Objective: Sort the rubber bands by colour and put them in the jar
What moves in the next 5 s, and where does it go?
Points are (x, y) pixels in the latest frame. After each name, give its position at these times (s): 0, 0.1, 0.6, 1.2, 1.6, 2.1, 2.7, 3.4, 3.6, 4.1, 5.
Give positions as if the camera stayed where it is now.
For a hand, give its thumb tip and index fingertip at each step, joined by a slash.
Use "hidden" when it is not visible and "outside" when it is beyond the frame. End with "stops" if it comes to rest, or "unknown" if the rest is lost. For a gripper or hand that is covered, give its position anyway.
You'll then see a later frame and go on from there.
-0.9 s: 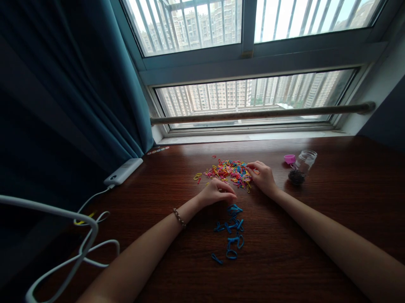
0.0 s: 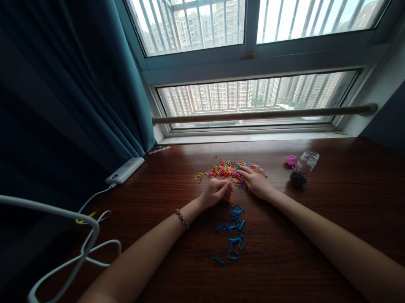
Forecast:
left hand: (232, 185)/(233, 194) (227, 179)/(228, 189) (226, 177)/(229, 172) (231, 183)/(236, 177) (231, 186)/(239, 175) (232, 187)/(241, 181) (227, 178)/(224, 181) (233, 210)/(233, 208) (237, 218)/(238, 214) (235, 214)/(233, 211) (228, 182)/(233, 173)
right hand: (242, 177)/(237, 173) (242, 178)/(236, 174) (243, 177)/(237, 176) (247, 170)/(242, 170) (246, 171)/(243, 171) (241, 178)/(239, 175) (246, 172)/(244, 172) (239, 178)/(234, 176) (243, 172)/(237, 172) (245, 172)/(244, 170) (245, 170)/(244, 177)

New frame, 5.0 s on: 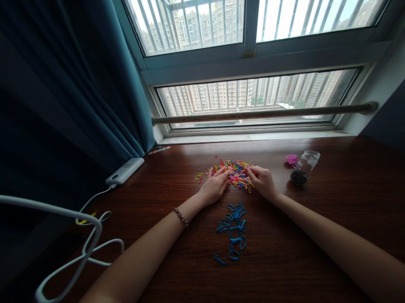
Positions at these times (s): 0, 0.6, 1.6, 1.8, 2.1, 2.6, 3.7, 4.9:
left hand: (228, 182)/(233, 172) (221, 178)/(227, 173) (224, 178)/(225, 175) (229, 187)/(233, 188) (236, 205)/(241, 207) (237, 192)/(238, 193) (227, 177)/(226, 176) (235, 187)/(234, 185)
right hand: (246, 170)/(244, 177) (250, 167)/(247, 171) (247, 174)/(245, 168) (246, 176)/(243, 173) (249, 171)/(246, 170) (249, 169)/(247, 166) (240, 187)/(240, 188) (247, 173)/(243, 172)

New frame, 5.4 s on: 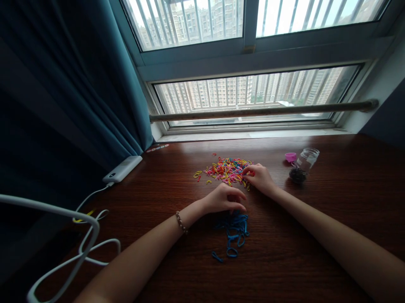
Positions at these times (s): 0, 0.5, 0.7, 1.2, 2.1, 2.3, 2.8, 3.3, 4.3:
left hand: (245, 211)/(247, 204) (237, 194)/(246, 185) (238, 196)/(244, 183) (234, 185)/(231, 180) (230, 185)/(239, 179) (232, 187)/(243, 181) (230, 190)/(245, 184) (231, 185)/(236, 182) (225, 174)/(225, 171)
right hand: (245, 175)/(243, 174) (246, 167)/(244, 166) (246, 166)/(245, 165) (246, 166)/(247, 167) (240, 177)/(238, 184) (249, 164)/(246, 165) (250, 170)/(244, 171) (251, 168)/(247, 168) (245, 173)/(243, 175)

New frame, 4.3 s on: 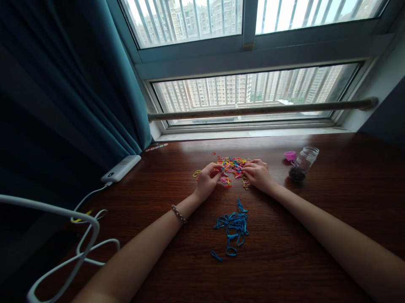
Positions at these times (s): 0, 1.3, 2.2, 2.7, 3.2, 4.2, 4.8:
left hand: (224, 173)/(224, 170) (244, 201)/(239, 201) (231, 183)/(238, 174) (230, 180)/(238, 173) (221, 168)/(219, 169) (223, 174)/(227, 172) (219, 184)/(216, 183)
right hand: (244, 172)/(242, 174) (241, 173)/(239, 176) (245, 168)/(240, 168) (241, 170)/(235, 170) (245, 172)/(241, 173) (251, 165)/(247, 160) (245, 174)/(240, 171)

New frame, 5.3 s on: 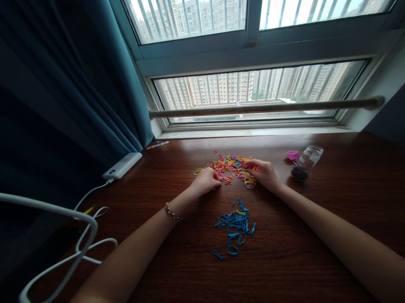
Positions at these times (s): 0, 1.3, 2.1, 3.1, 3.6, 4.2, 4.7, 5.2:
left hand: (221, 184)/(219, 187) (236, 181)/(234, 183) (233, 201)/(238, 197) (233, 211)/(229, 214) (232, 211)/(228, 214) (232, 191)/(230, 193) (233, 183)/(239, 179) (235, 186)/(237, 175)
right hand: (246, 169)/(244, 167) (241, 173)/(239, 171) (246, 167)/(242, 164) (248, 167)/(247, 164) (245, 173)/(243, 176) (246, 214)/(244, 214) (246, 167)/(247, 168) (247, 172)/(239, 169)

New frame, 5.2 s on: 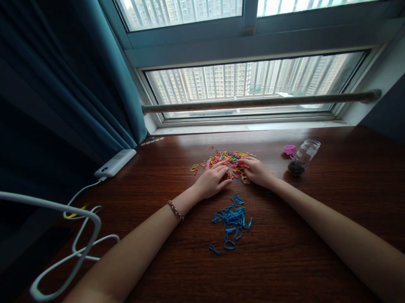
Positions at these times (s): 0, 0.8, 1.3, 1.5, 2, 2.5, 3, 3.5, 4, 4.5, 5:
left hand: (232, 181)/(233, 170) (231, 179)/(233, 169) (233, 183)/(237, 171) (233, 184)/(237, 171) (232, 183)/(239, 174) (228, 178)/(235, 174) (222, 178)/(228, 176) (225, 181)/(224, 180) (226, 178)/(224, 178) (227, 171)/(225, 169) (247, 203)/(244, 207)
right hand: (244, 168)/(236, 164) (245, 168)/(234, 169) (245, 167)/(236, 162) (244, 166)/(236, 161) (241, 166)/(236, 163) (246, 161)/(245, 160) (248, 158)/(245, 157) (246, 155)/(245, 155) (243, 167)/(240, 166) (255, 171)/(250, 172) (251, 162)/(249, 160)

